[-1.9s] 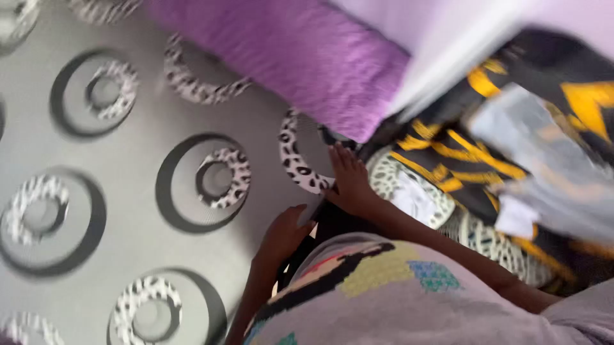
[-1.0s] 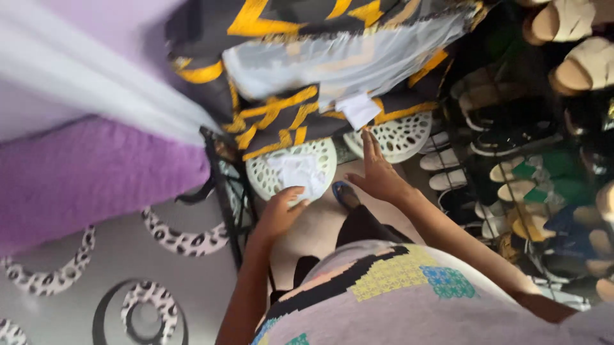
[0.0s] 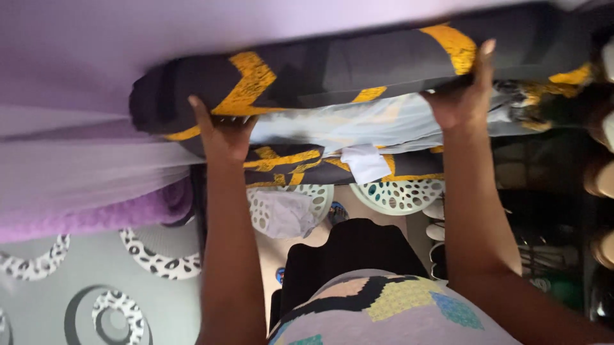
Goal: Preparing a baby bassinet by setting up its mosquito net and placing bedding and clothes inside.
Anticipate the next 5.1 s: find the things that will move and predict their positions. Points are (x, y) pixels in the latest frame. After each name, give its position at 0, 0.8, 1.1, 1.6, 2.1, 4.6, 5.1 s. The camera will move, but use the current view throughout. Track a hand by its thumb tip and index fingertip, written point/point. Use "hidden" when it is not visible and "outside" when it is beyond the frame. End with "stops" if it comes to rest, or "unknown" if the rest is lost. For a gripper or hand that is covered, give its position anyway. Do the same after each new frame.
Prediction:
black and yellow padded bassinet: (350, 101) (334, 68) (333, 43) (333, 43) (378, 62) outside outside
white mosquito net canopy: (369, 125) (343, 95) (360, 75) (360, 75) (424, 101) (148, 275) outside
small black and yellow pillow: (283, 161) (295, 176) (299, 163) (306, 137) (314, 121) outside outside
small white baby cloth: (366, 164) (352, 112) (352, 112) (353, 90) (439, 47) hidden hidden
left hand: (191, 104)/(220, 84) (265, 178)/(277, 181) (284, 152)/(277, 177) (287, 148)/(294, 139) (270, 122)/(297, 91) outside outside
right hand: (496, 48)/(461, 44) (496, 33)/(474, 20) (432, 71)/(424, 73) (372, 116)/(372, 101) (463, 77)/(466, 53) unknown

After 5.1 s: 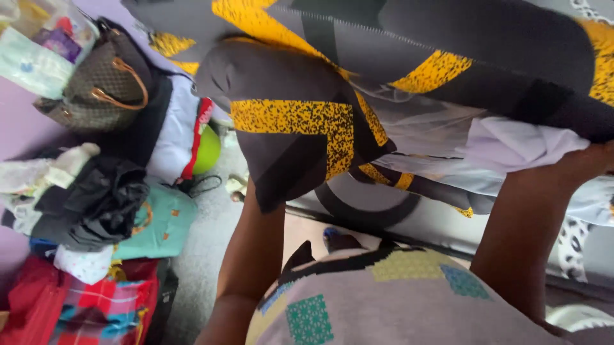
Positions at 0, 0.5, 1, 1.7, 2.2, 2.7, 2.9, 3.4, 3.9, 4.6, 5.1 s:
black and yellow padded bassinet: (403, 96) (357, 68) (387, 75) (439, 66) (469, 34) (515, 27) (502, 27) (494, 49) (473, 50) (473, 50) (483, 52)
white mosquito net canopy: (451, 144) (383, 126) (397, 135) (425, 113) (449, 76) (491, 67) (479, 64) (479, 76) (477, 63) stops
small black and yellow pillow: (293, 125) (301, 99) (365, 84) (360, 64) (373, 51) (415, 54) (409, 49) (443, 60) (415, 110) (366, 127) (344, 144)
small white baby cloth: hidden (429, 120) (439, 151) (455, 123) (461, 96) (509, 87) (492, 85) (499, 96) (437, 107) (369, 126) (338, 114)
left hand: (230, 159)/(251, 137) (199, 89)/(222, 73) (227, 50)/(253, 44) (298, 19)/(322, 16) outside outside outside outside/(501, 2) (448, 46)/(456, 57) (393, 67)/(404, 69) (362, 97)/(370, 95)

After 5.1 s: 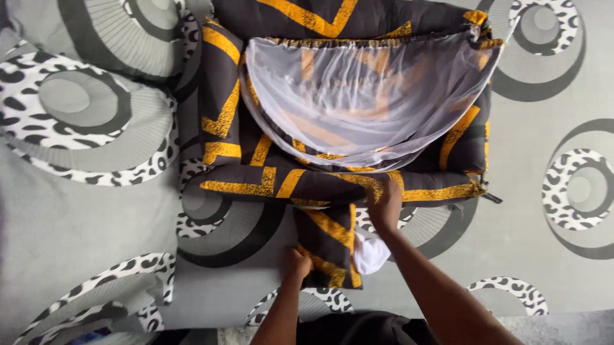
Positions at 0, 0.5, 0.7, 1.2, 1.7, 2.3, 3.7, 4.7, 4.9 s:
black and yellow padded bassinet: (347, 101) (364, 241) stops
white mosquito net canopy: (365, 99) (353, 128) (342, 133) (287, 215) hidden hidden hidden hidden hidden
small black and yellow pillow: (328, 244) (288, 295) stops
left hand: (317, 270)/(301, 248) (352, 193)/(351, 181) (382, 212)/(382, 181) outside unknown
right hand: (368, 186)/(379, 180) (389, 167)/(393, 177) (396, 171)/(387, 169) outside/(598, 176) unknown

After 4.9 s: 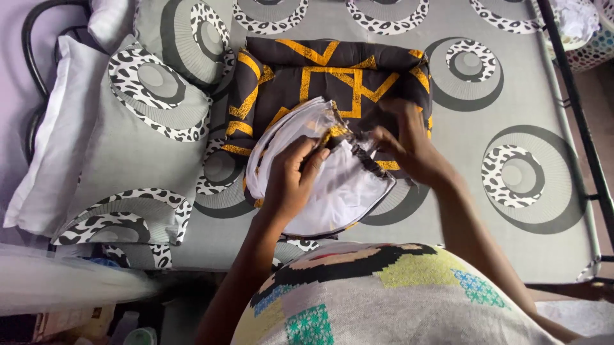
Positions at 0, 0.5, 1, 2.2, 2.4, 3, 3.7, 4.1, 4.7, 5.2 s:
black and yellow padded bassinet: (332, 107) (332, 107) (332, 107) (332, 107) (332, 107) (332, 107) (340, 84) (319, 81) (319, 70) (334, 48)
white mosquito net canopy: (317, 168) (302, 155) (317, 159) (186, 68) (191, 68) (208, 77) (200, 86) stops
left hand: (327, 152)/(320, 156) (344, 173)/(336, 176) (315, 181)/(306, 175) (163, 71)/(146, 60) (163, 71)/(149, 59) (192, 83)/(164, 70) (275, 148)/(273, 164) (253, 148)/(249, 158) (285, 140)/(263, 158) (330, 113)/(321, 107)
right hand: (376, 137)/(385, 113) (367, 136)/(359, 120) (351, 157)/(359, 132) (266, 140)/(266, 141) (254, 131)/(254, 136) (266, 163)/(262, 154) (431, 132)/(461, 144) (401, 124)/(433, 129) (391, 121)/(420, 105) (356, 134)/(359, 115)

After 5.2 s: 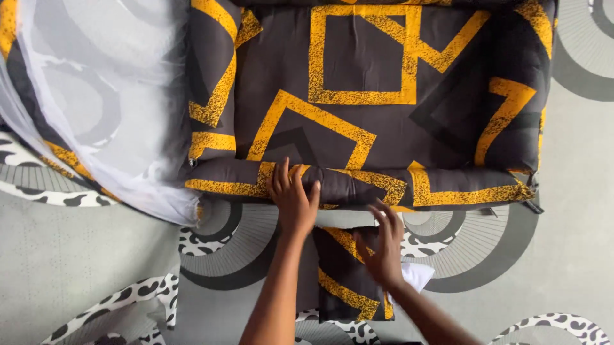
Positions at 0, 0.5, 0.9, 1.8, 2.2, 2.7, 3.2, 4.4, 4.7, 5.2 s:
black and yellow padded bassinet: (365, 91) (312, 94) stops
small black and yellow pillow: (353, 275) (294, 251) (272, 254) (194, 35) (129, 69) stops
small white baby cloth: (415, 277) (415, 277) (356, 257) (353, 277) (312, 275) (236, 303) (234, 170) (238, 170) (229, 181) (156, 211)
left hand: (317, 182)/(301, 166) (327, 280)/(286, 259) (255, 266)/(244, 234) (178, 41)/(165, 42) (278, 202)/(276, 168) (240, 264)/(233, 245) (228, 139)/(225, 119) (228, 187)/(225, 189) (231, 186)/(245, 184) (203, 286)/(198, 263)
right hand: (357, 235)/(372, 208) (314, 282)/(317, 257) (343, 266)/(354, 233) (347, 278)/(346, 264) (322, 283)/(326, 270) (291, 310)/(309, 303) (244, 192)/(251, 183) (254, 151)/(270, 128) (213, 192)/(209, 155) (210, 318)/(218, 281)

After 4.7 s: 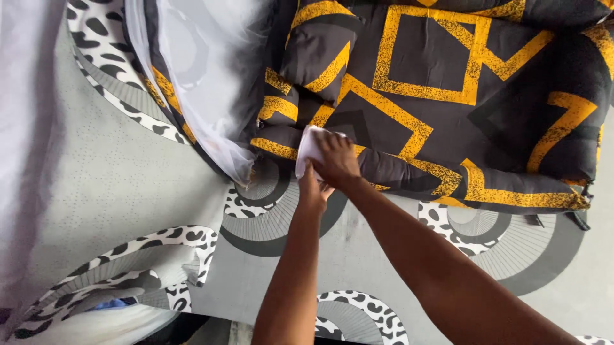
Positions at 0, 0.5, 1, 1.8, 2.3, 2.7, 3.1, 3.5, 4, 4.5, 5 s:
small white baby cloth: (317, 153) (269, 164) (269, 164) hidden hidden hidden hidden hidden hidden hidden hidden
left hand: (310, 162)/(316, 163) (298, 233)/(289, 216) outside unknown
right hand: (304, 160)/(309, 127) (302, 260)/(311, 231) outside unknown

